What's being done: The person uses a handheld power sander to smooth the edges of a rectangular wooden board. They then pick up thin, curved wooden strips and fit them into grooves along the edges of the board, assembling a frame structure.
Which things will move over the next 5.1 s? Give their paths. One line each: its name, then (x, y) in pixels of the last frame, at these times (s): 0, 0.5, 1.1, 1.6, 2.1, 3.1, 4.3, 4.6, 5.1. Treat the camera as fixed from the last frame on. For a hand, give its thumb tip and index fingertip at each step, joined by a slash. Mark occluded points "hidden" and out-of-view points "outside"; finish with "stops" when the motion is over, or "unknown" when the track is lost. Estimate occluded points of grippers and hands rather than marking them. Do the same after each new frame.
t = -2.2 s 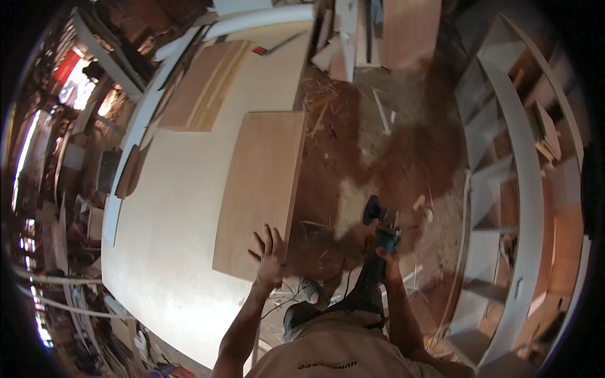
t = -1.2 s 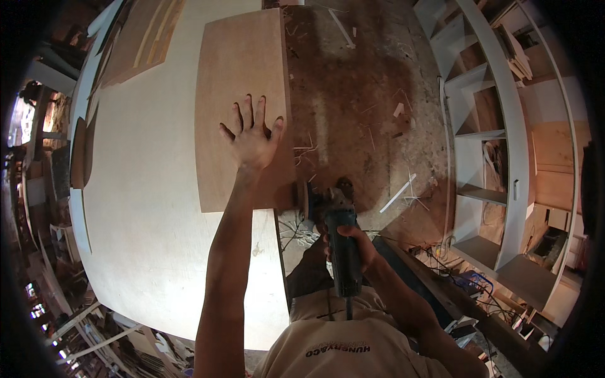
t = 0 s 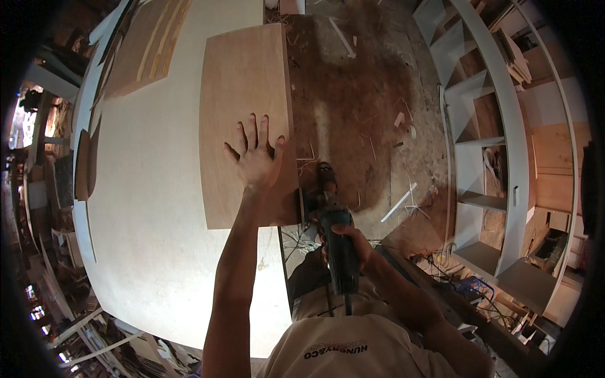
teal power sander: (337, 230) (332, 179) (321, 86) (315, 28) (359, 116) (341, 244) (338, 241) (337, 231) (333, 183)
left hand: (282, 140)/(263, 118) (278, 145)/(259, 121) (282, 153)/(257, 137) (283, 169)/(260, 145) (294, 151)/(267, 124) (287, 141)/(264, 118) unknown
right hand: (336, 227)/(326, 237) (332, 176)/(320, 190) (320, 79)/(311, 92) (314, 19)/(307, 29) (365, 108)/(349, 115) (341, 241)/(328, 249) (337, 238)/(326, 247) (336, 227)/(324, 234) (332, 176)/(319, 186)

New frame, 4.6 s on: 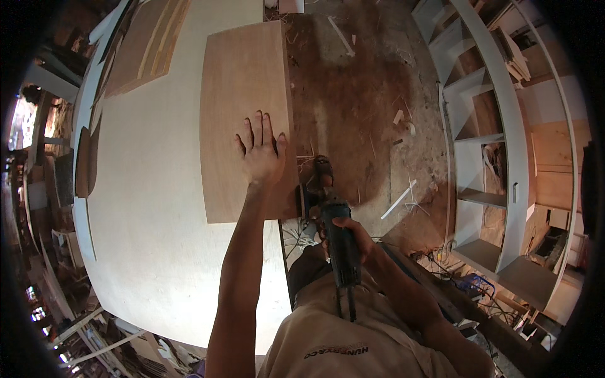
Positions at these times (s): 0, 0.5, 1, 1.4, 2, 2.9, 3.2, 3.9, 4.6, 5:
teal power sander: (337, 225) (333, 177) (323, 101) (314, 41) (339, 41) (344, 225) (341, 233) (340, 235) (338, 234) (336, 220)
left hand: (281, 136)/(264, 115) (279, 141)/(264, 118) (280, 146)/(262, 127) (282, 164)/(264, 143) (295, 154)/(267, 127) (280, 169)/(255, 145) (285, 160)/(265, 136) unknown
right hand: (337, 220)/(325, 229) (333, 170)/(319, 180) (324, 93)/(315, 106) (315, 33)/(306, 46) (341, 30)/(330, 41) (348, 222)/(335, 227) (342, 229)/(327, 236) (340, 231)/(327, 240) (339, 229)/(326, 239) (337, 214)/(325, 224)

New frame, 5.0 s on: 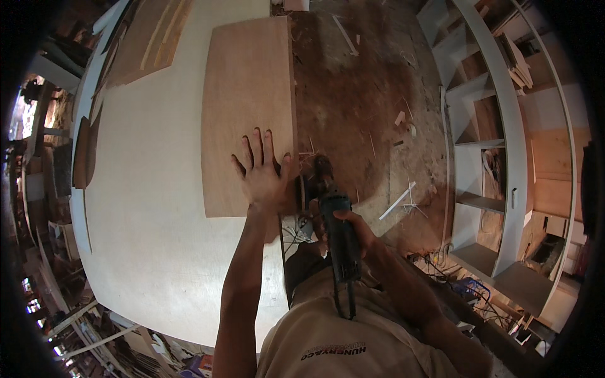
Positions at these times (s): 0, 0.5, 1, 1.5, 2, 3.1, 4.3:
teal power sander: (337, 218) (334, 159) (326, 85) (317, 13) (371, 55) (400, 171) (363, 115)
rectangular wooden board: (249, 113) (249, 113) (249, 113) (249, 113) (232, 121) (229, 171) (237, 167)
left hand: (286, 156)/(267, 132) (285, 170)/(265, 139) (289, 173)/(263, 155) (289, 186)/(264, 158) (253, 212)/(235, 185) (197, 171)/(175, 174) (219, 120)/(203, 118)
right hand: (338, 211)/(325, 221) (333, 152)/(323, 166) (327, 77)/(316, 91) (319, 5)/(309, 15) (374, 46)/(363, 52) (395, 176)/(391, 172) (359, 111)/(366, 123)

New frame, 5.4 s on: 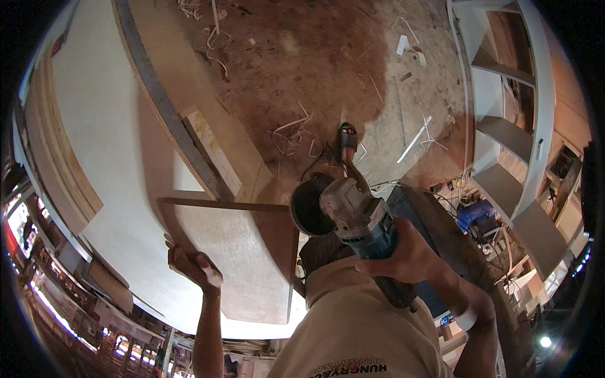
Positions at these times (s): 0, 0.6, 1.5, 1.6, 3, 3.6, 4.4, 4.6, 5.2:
teal power sander: (367, 230) (375, 225) (375, 218) (373, 220) (391, 220) (422, 328) (251, 339) (255, 332) (257, 332)
rectangular wooden board: (240, 262) (243, 262) (242, 263) (242, 263) (242, 260) (240, 241) stops
left hand: (201, 260)/(182, 245) (201, 258)/(181, 245) (202, 262)/(181, 245) (202, 262)/(181, 246) (201, 257)/(180, 244) (298, 292)/(292, 270) (269, 322)/(266, 322) (270, 316)/(268, 320) (268, 318)/(267, 331)
right hand: (359, 266)/(373, 226) (363, 256)/(372, 223) (367, 250)/(374, 216) (366, 251)/(374, 218) (381, 247)/(385, 218) (468, 272)/(415, 261) (312, 209)/(309, 197) (299, 158)/(298, 139) (304, 141)/(307, 147)

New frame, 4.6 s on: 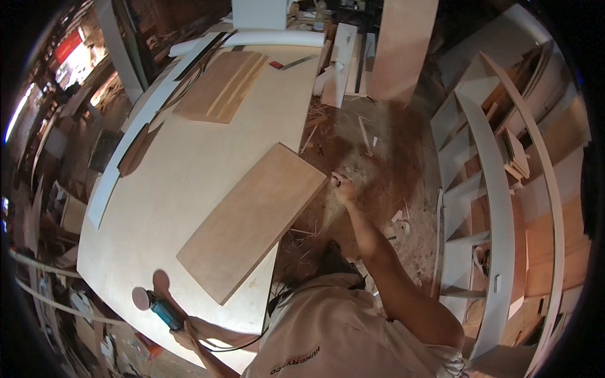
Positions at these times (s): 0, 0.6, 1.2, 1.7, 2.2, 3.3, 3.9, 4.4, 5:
teal power sander: (163, 310) (167, 309) (170, 297) stops
rectangular wooden board: (252, 220) (252, 220) (281, 186) (281, 180) (284, 182) (296, 207) (280, 191) (274, 174) (277, 158)
sanding block with dark red sandpaper: (238, 48) (238, 48) (238, 48) (238, 48) (238, 48) (237, 55) (271, 33) (348, 85) (334, 172)
left hand: (186, 319)/(176, 326) (184, 318)/(167, 330) (271, 244)/(240, 249) (317, 194)/(303, 179) (314, 199)/(311, 204) (330, 195)/(333, 192) (309, 166)/(311, 164) (264, 181)/(236, 183) (276, 149)/(248, 143)
right hand: (332, 180)/(334, 175) (333, 184)/(330, 192) (321, 147)/(326, 144) (332, 132)/(328, 137) (271, 57)/(269, 59) (239, 58)/(235, 55) (273, 32)/(268, 38) (362, 89)/(349, 96) (333, 171)/(327, 171)

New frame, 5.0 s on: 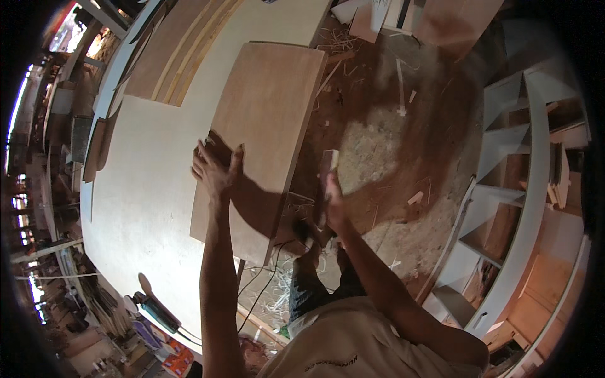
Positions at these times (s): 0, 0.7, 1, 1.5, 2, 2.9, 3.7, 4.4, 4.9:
sanding block with dark red sandpaper: (327, 187) (291, 190) (275, 248) (291, 191) (324, 77) (296, 157) (318, 86) (332, 59) (320, 92)
right hand: (329, 179)/(323, 169) (297, 171)/(308, 156) (269, 247)/(288, 224) (294, 180)/(306, 165) (331, 60)/(326, 58) (295, 159)/(310, 145) (320, 77)/(328, 76) (332, 60)/(333, 58) (322, 89)/(326, 84)

